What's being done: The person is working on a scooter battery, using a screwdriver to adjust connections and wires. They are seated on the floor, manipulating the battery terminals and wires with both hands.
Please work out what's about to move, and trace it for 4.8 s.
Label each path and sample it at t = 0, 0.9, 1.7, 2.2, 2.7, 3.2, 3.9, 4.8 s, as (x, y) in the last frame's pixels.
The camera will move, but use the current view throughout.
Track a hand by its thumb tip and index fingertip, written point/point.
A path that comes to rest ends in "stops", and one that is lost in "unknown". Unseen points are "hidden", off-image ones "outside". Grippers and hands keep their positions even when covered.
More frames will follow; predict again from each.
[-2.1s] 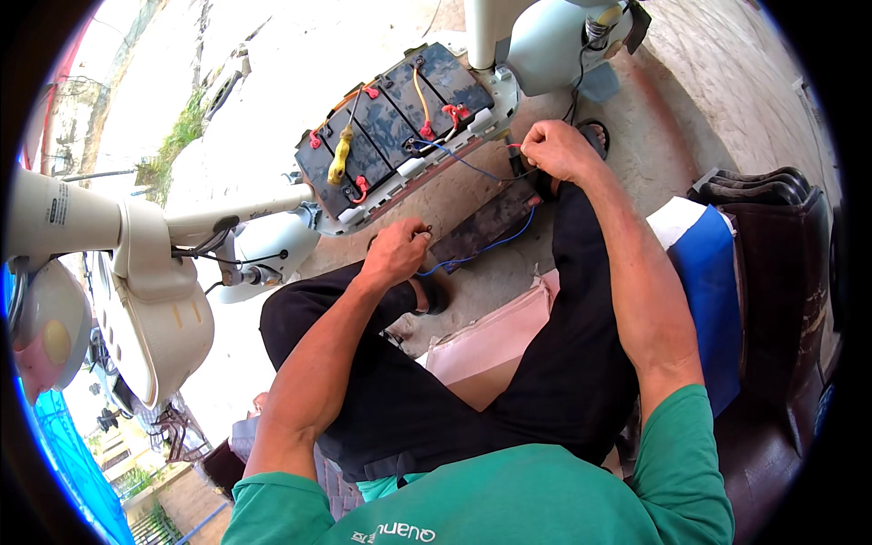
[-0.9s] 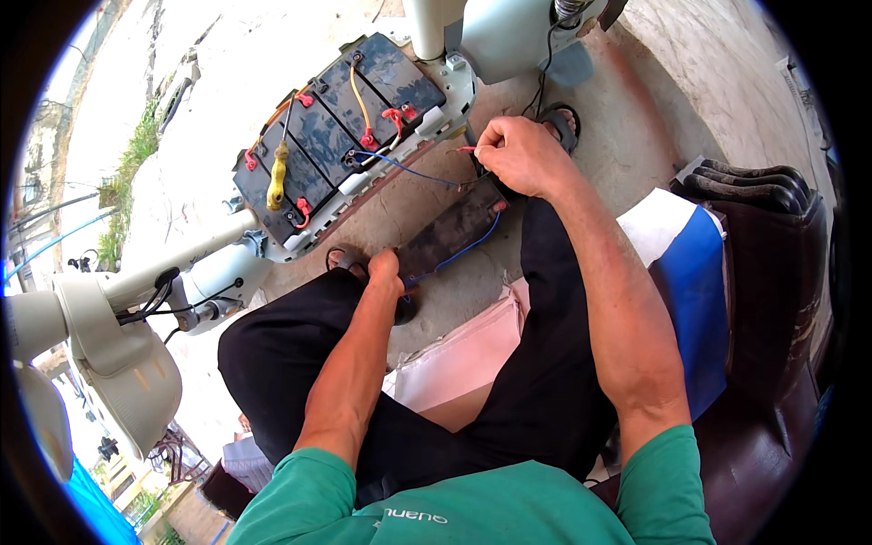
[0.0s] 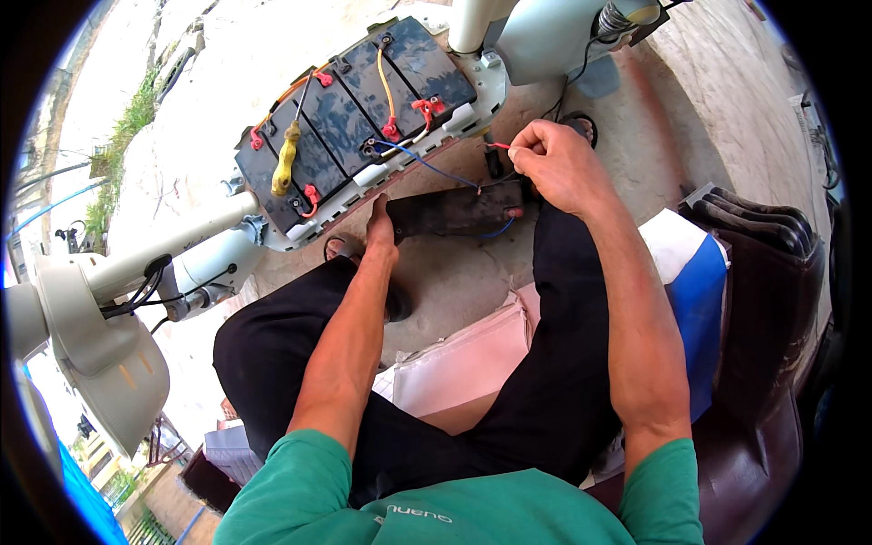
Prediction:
long black battery: (455, 211) (479, 204) (508, 203) stops
red wire: (500, 146) (487, 131) (508, 142) (519, 177) (535, 187) stops
blue battery pack lead wire: (428, 165) (428, 165) (428, 165) (404, 151) (404, 154) stops
left hand: (382, 193)/(391, 202) (428, 181)/(419, 187) (452, 203)/(444, 203) (444, 194)/(448, 188) (443, 200)/(442, 195) stops
right hand: (517, 153)/(520, 158) (501, 139)/(504, 144) (520, 148)/(523, 153) (539, 186)/(539, 191) (562, 203)/(562, 206) (558, 190)/(559, 194) (559, 193)/(560, 195) (563, 200)/(563, 202)

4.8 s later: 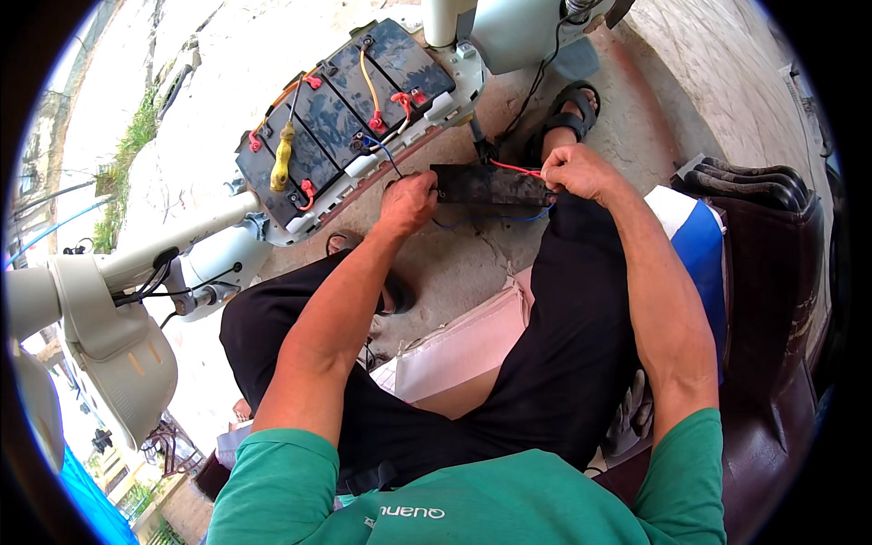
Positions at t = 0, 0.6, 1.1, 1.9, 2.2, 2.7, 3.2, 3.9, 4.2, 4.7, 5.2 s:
right hand: (547, 178)/(547, 181) (556, 180)/(554, 182) (563, 186)/(562, 187) (577, 188)/(581, 182) (567, 191)/(576, 178) (570, 187)/(574, 178) (567, 188)/(573, 178) stops

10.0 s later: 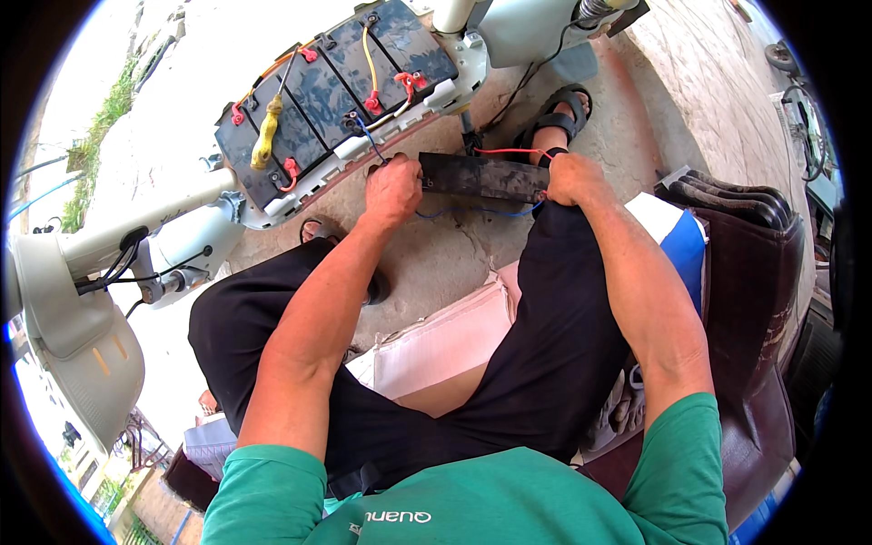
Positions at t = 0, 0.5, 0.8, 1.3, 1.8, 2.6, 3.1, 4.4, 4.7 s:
red wire: (514, 150) (514, 150) (513, 151) (513, 152) (507, 153) (490, 125) (418, 171) (474, 174) (497, 163)
blue battery pack lead wire: (372, 140) (371, 141) (370, 139) (370, 144) (367, 146) hidden hidden (420, 162) hidden
left hand: (415, 179)/(415, 178) (416, 179)/(416, 178) (416, 179)/(416, 178) (416, 180)/(417, 180) (415, 182)/(414, 181) (397, 181)/(397, 171) (412, 185)/(408, 156) (439, 215)/(434, 216) (484, 194)/(474, 196)
right hand: (555, 190)/(563, 181) (555, 190)/(563, 181) (554, 190)/(563, 181) (556, 189)/(558, 181) (551, 187)/(552, 181) (486, 160)/(486, 149) (451, 163)/(449, 154) (794, 274)/(792, 261) (788, 271)/(788, 264)

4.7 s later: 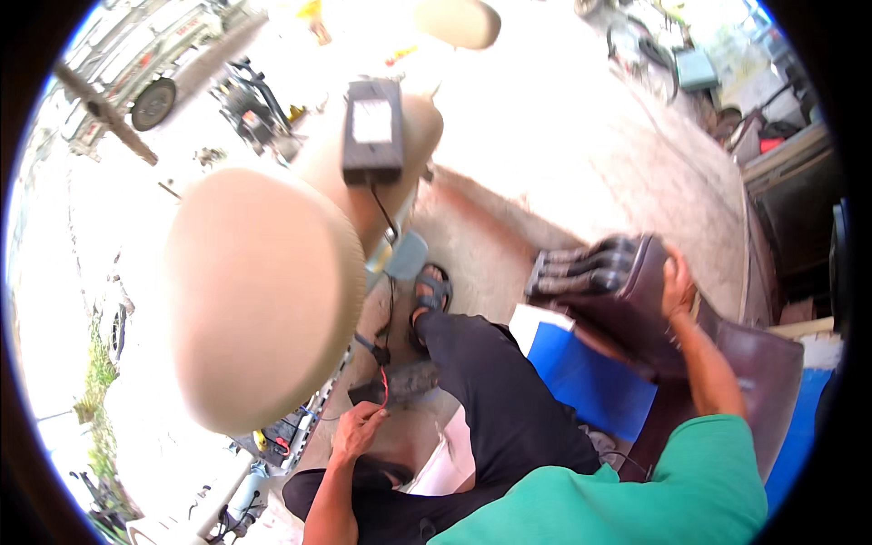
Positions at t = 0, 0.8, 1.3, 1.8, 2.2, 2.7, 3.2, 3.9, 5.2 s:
red wire: (386, 387) (397, 375) (372, 391) (377, 386) (382, 378) (394, 370) (398, 380) (399, 384) (411, 408)
black vented charger with cord: hidden hidden hidden hidden hidden hidden (384, 137) (376, 142) (484, 214)
left hand: (386, 413)/(384, 413) (395, 388)/(392, 388) (372, 406)/(371, 402) (378, 399)/(375, 396) (383, 388)/(380, 388) (386, 397)/(384, 397) (401, 412)/(401, 412) (407, 422)/(410, 424) (411, 423)/(407, 420)
right hand: (673, 263)/(674, 250) (656, 255)/(662, 236) (569, 421)/(560, 404) (597, 439)/(598, 427) (620, 393)/(619, 380) (459, 156)/(465, 161) (401, 167)/(402, 172) (382, 168)/(376, 174) (517, 210)/(516, 217)

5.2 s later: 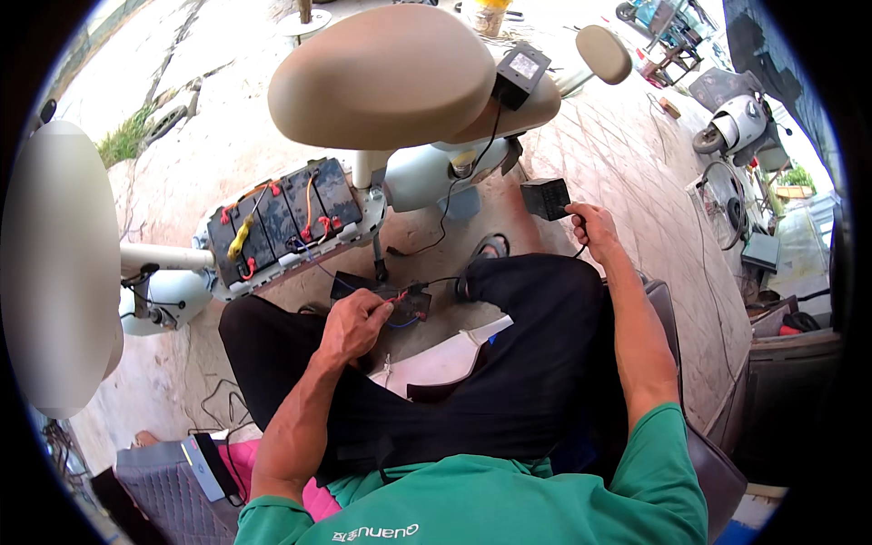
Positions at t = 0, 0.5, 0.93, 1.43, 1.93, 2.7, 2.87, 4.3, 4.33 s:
red wire: (399, 296) (388, 285) (389, 285) (372, 289) (387, 292) (381, 289) (379, 292) hidden hidden
black vented charger with cord: (545, 199) (482, 235) (444, 255) (418, 243) (418, 248) (402, 270) hidden hidden hidden
left hand: (390, 307)/(386, 308) (384, 307)/(377, 308) (377, 306)/(372, 309) (369, 316)/(364, 321) (385, 329)/(379, 331) (382, 332)/(378, 335) (383, 329)/(379, 334) (390, 339)/(388, 333) (390, 340)/(388, 335)
right hand: (572, 208)/(568, 214) (475, 273)/(473, 278) (435, 304)/(439, 306) (399, 296)/(394, 285) (392, 332)/(383, 323) (408, 259)/(427, 262) (406, 250)/(420, 253) (432, 261)/(426, 264) (431, 261)/(425, 264)

